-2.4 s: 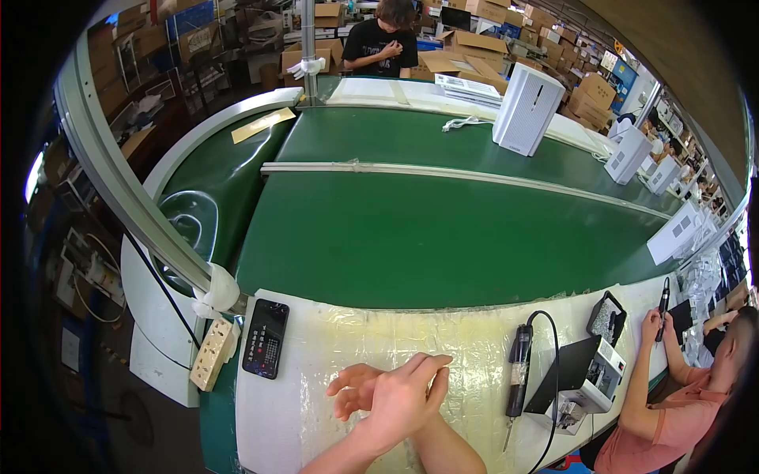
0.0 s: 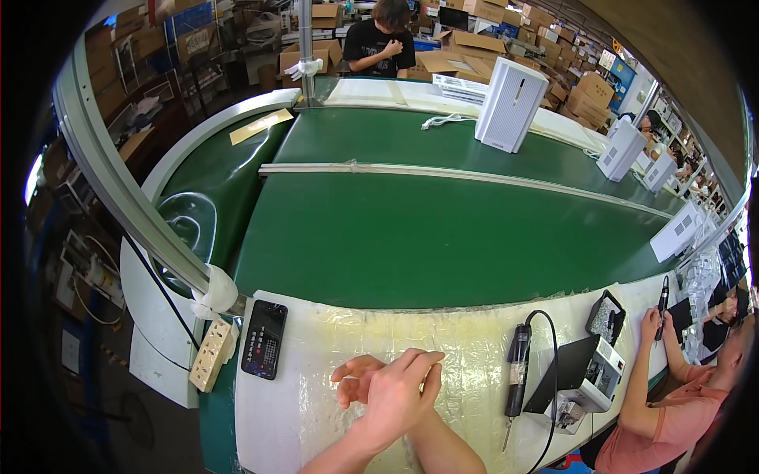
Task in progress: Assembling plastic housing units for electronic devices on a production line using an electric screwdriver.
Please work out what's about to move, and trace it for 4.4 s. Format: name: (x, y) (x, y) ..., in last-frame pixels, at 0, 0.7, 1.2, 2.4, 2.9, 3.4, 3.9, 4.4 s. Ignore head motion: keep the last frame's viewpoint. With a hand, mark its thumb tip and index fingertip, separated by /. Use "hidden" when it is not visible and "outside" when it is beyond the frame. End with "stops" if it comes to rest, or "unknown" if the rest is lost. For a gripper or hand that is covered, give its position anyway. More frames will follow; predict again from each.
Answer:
right hand: (395, 372)/(353, 362) (403, 373)/(368, 367) (393, 372)/(351, 361) (398, 366)/(358, 355) (397, 365)/(356, 354) (400, 366)/(355, 355) (405, 374)/(373, 372) (404, 373)/(372, 374)

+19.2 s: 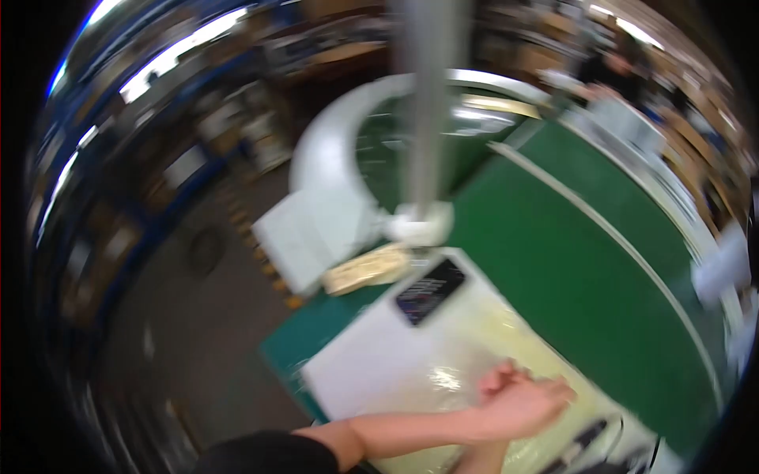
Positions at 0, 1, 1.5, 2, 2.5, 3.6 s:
right hand: (533, 388)/(518, 381) (510, 339)/(494, 343) (501, 377)/(492, 380) (450, 393)/(461, 385) (428, 354)/(435, 347) (418, 137)/(424, 137)

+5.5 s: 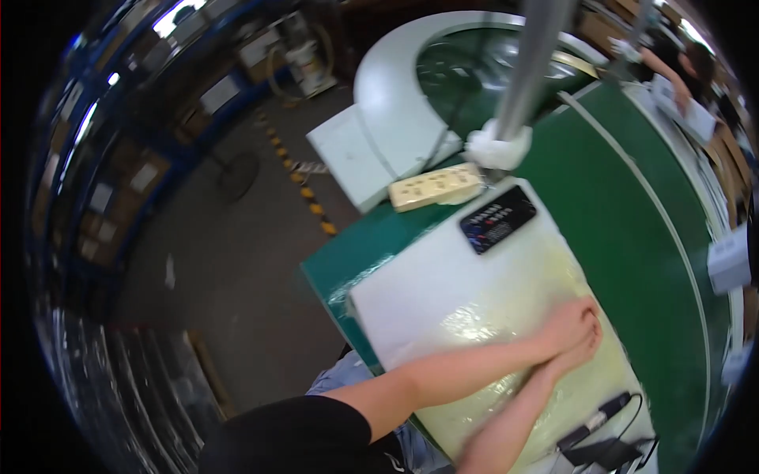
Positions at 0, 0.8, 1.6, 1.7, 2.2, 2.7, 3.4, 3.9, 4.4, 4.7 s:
white plastic appliance housing: (684, 109) (684, 109) (684, 109) (684, 109) (684, 109) (684, 109) (684, 109) (654, 187) (590, 182) (511, 186)
left hand: (589, 312)/(592, 312) (599, 310)/(600, 315) (601, 311)/(605, 312) (600, 312)/(603, 317) (578, 308)/(582, 315) (577, 299)/(581, 307) (660, 281)/(674, 276) (716, 277)/(726, 243) (735, 212)/(700, 207) (622, 122)/(601, 106)
right hand: (583, 325)/(585, 315) (601, 323)/(596, 314) (584, 318)/(580, 309) (589, 326)/(587, 319) (573, 315)/(572, 309) (573, 307)/(572, 299) (572, 303)/(570, 297) (579, 311)/(581, 304) (613, 361)/(611, 351) (632, 366)/(634, 344)

